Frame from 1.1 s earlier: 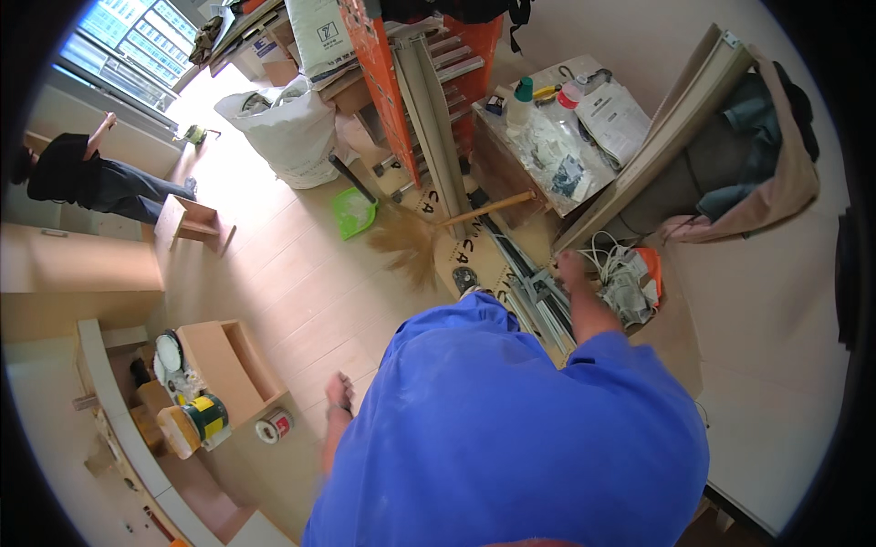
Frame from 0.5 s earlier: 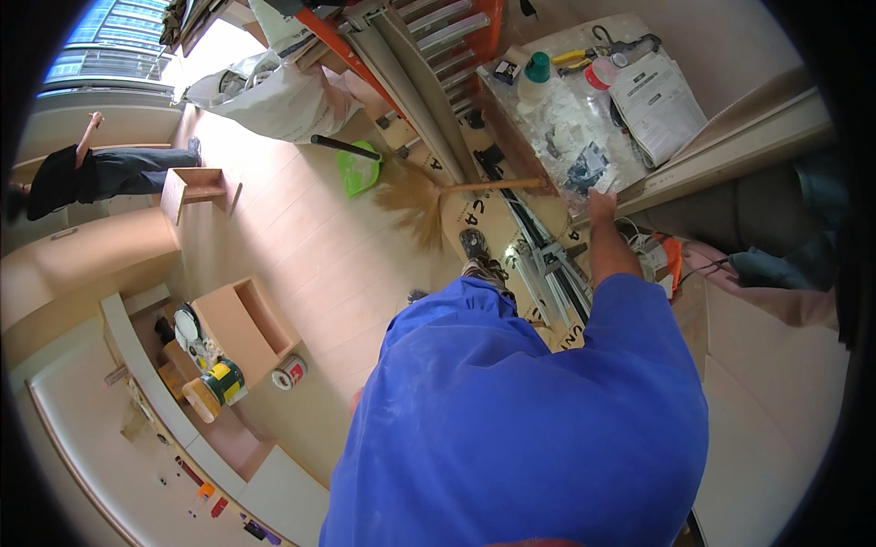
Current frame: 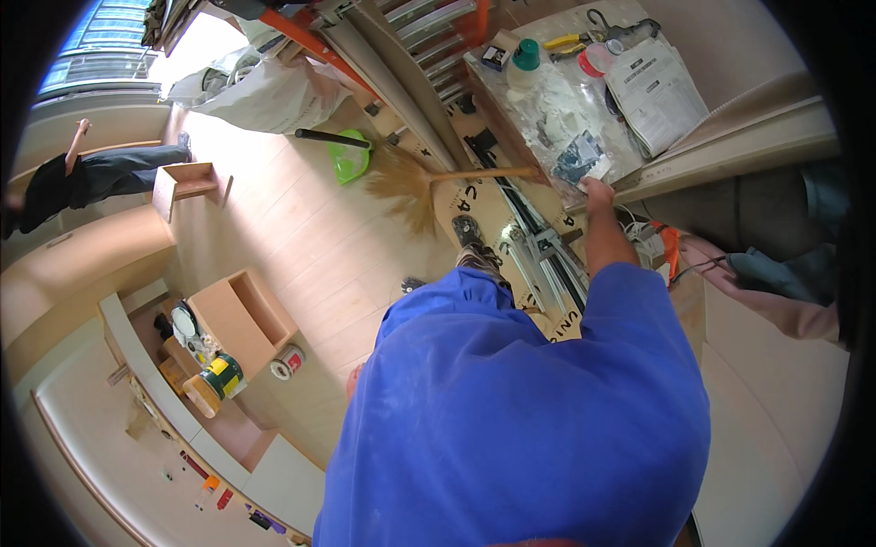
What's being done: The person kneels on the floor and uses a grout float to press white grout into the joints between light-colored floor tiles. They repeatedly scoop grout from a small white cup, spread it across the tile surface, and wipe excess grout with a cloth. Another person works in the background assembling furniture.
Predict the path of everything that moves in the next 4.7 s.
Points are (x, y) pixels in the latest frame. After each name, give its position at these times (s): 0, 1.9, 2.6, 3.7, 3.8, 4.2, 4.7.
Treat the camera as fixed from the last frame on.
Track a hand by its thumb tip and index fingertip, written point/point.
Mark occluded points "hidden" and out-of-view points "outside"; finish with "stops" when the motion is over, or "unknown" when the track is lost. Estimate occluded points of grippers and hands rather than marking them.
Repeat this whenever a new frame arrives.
wide metal scraper with white handle: (580, 160) (499, 196) (313, 312) (257, 441) (260, 454) (288, 502) (321, 516)
left hand: (361, 364)/(363, 364) (401, 401)/(407, 396) (450, 413)/(454, 407) (341, 469)/(346, 465) (335, 474)/(340, 470) (319, 489)/(321, 483) (312, 488)/(309, 482)
right hand: (586, 177)/(590, 180) (515, 187)/(524, 182) (323, 296)/(321, 289) (254, 436)/(254, 432) (257, 448)/(257, 445) (283, 494)/(285, 493) (319, 509)/(322, 507)

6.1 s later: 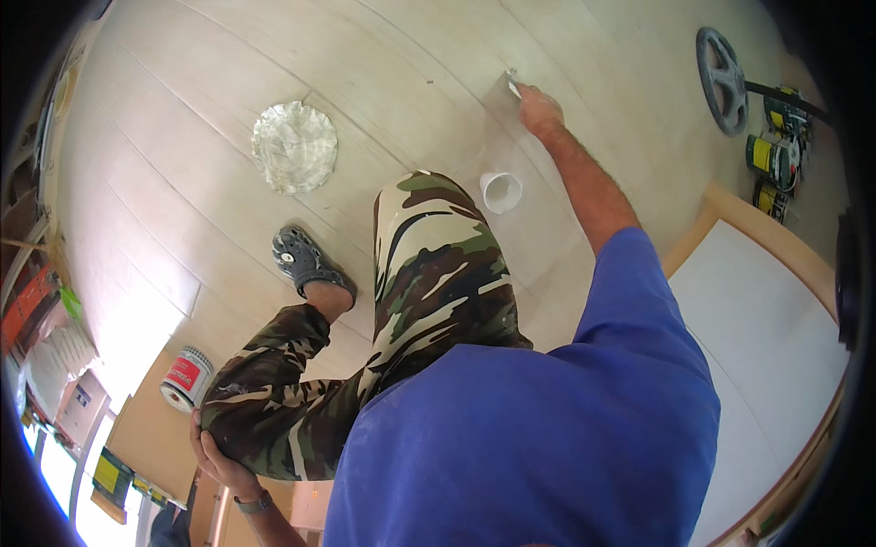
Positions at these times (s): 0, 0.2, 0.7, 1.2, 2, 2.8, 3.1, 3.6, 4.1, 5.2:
wide metal scraper with white handle: (513, 86) (506, 85) (508, 83) (423, 105) (428, 95) (360, 83) (352, 96) (395, 102) (558, 185) (544, 147)
left hand: (200, 435)/(197, 410) (202, 437)/(198, 414) (202, 436)/(199, 413) (206, 438)/(200, 417) (211, 444)/(207, 422) (216, 447)/(211, 426) (218, 449)/(214, 428) (211, 442)/(206, 420) (198, 430)/(195, 408) (201, 424)/(198, 404)
right hand: (527, 99)/(519, 87) (522, 97)/(516, 89) (523, 92)/(519, 84) (439, 116)/(434, 110) (439, 104)/(439, 101) (373, 98)/(373, 97) (365, 107)/(367, 107) (410, 108)/(408, 104) (559, 203)/(559, 190) (549, 161)/(549, 152)

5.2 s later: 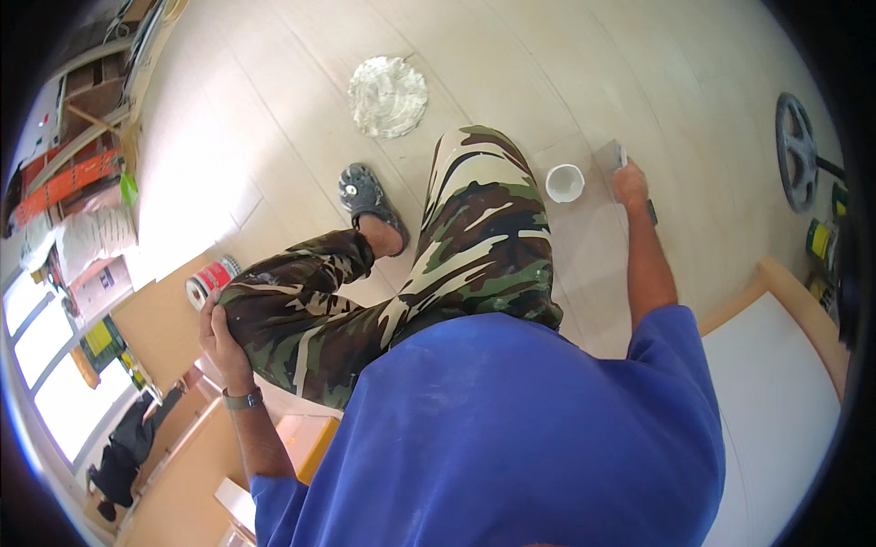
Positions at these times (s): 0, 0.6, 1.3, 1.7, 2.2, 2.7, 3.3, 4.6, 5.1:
wide metal scraper with white handle: (617, 156) (611, 128) (617, 365) (593, 376) (461, 213) (435, 193) (469, 217) (548, 221) (565, 325)
round white cloth rag: (387, 96) (387, 96) (398, 93) (400, 96) (399, 93) (406, 96) (409, 94) (403, 85) (404, 88)
left hand: (216, 309)/(220, 291) (253, 195)/(249, 190) (415, 97)/(403, 70) (417, 95)/(405, 69) (418, 88)/(413, 64) (428, 94)/(418, 66) (424, 88)/(416, 63) (414, 75)/(405, 51) (420, 76)/(408, 53)
right hand: (620, 169)/(621, 162) (618, 139)/(617, 130) (623, 366)/(630, 366) (578, 386)/(592, 384) (450, 229)/(455, 206) (417, 207)/(424, 186) (457, 229)/(466, 207) (544, 243)/(551, 220) (547, 329)/(562, 323)

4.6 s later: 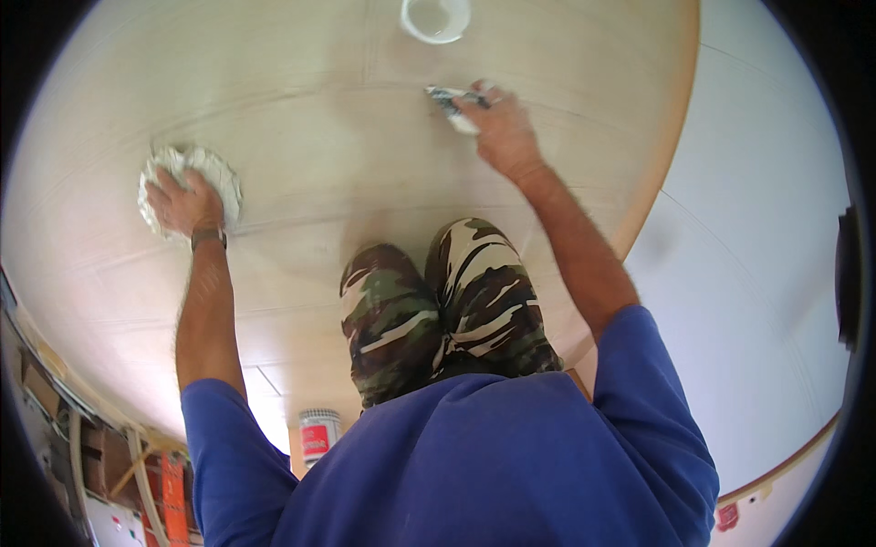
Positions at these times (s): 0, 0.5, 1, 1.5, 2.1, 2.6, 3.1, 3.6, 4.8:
wide metal scraper with white handle: (458, 105) (590, 168) (590, 209) (610, 181) (582, 197) (573, 226) (624, 79) (616, 55) (496, 196)
round white cloth rag: (189, 193) (197, 191) (287, 168) (287, 166) (293, 165) (283, 163) (289, 160) (289, 159) (280, 164)
left hand: (187, 169)/(158, 168) (191, 163)/(161, 165) (270, 142)/(229, 137) (267, 142)/(228, 136) (268, 146)/(227, 140) (265, 144)/(225, 138) (270, 151)/(232, 143) stops
right hand: (481, 129)/(460, 102) (572, 188)/(578, 167) (578, 223)/(589, 211) (594, 196)/(602, 183) (563, 212)/(575, 193) (560, 242)/(568, 222) (605, 96)/(611, 83) (604, 69)/(609, 59) (480, 208)/(471, 195)

